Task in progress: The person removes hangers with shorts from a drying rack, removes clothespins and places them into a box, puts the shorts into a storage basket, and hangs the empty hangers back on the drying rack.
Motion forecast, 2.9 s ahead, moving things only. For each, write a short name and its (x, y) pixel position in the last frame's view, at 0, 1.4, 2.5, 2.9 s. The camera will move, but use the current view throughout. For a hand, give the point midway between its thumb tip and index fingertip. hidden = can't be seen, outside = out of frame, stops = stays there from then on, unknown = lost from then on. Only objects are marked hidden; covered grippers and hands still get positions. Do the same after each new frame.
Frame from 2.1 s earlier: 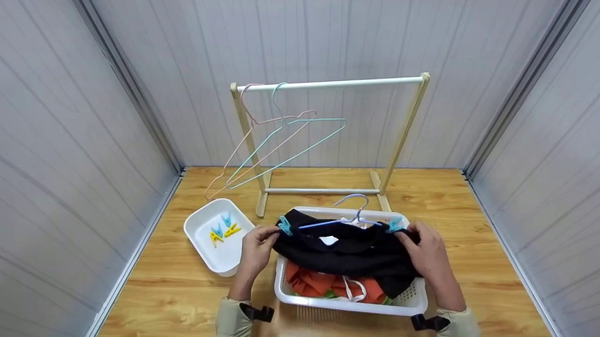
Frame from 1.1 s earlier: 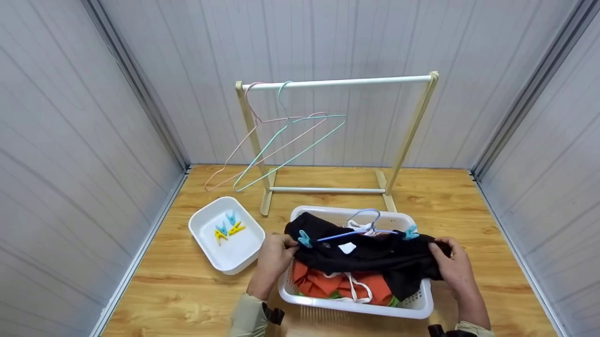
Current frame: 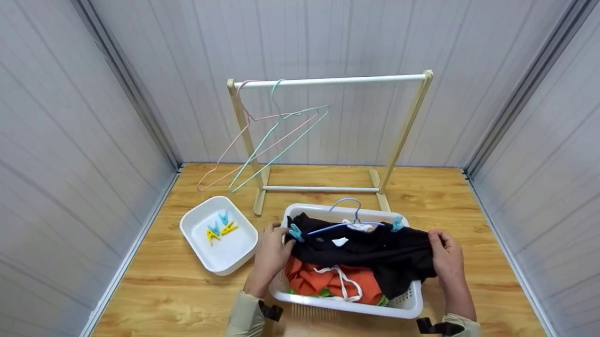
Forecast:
light blue clothespin: (295, 233) (274, 229) (211, 211) (222, 224)
left hand: (291, 235) (263, 226) (207, 208) unknown

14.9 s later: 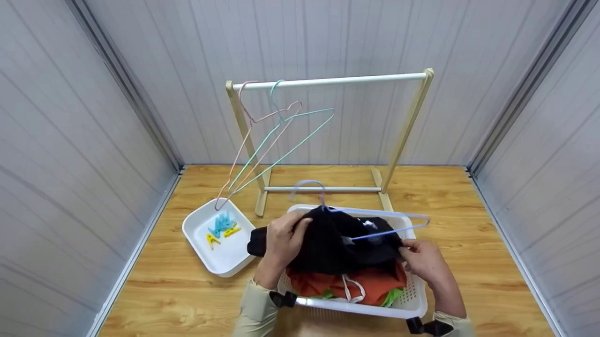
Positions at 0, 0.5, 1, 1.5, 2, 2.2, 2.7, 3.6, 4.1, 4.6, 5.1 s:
black shorts: (328, 243) (330, 245) (331, 247) (332, 247) (331, 250) (332, 250) (331, 256) (336, 258) stops
blue wire hanger: (336, 220) (339, 219) (346, 223) (357, 223) (373, 222) (374, 222) (382, 220) (372, 198) (377, 176) (372, 157) (358, 136)
left hand: (307, 217) (311, 215) (319, 219) (327, 213) (302, 217) (291, 223) (293, 244) (313, 271) (319, 277) (306, 236) (312, 239)
right hand: (396, 246) (403, 238) (416, 224) (442, 224) (462, 224) (463, 224) (470, 223) (455, 218) (459, 208) (449, 182) (425, 153)

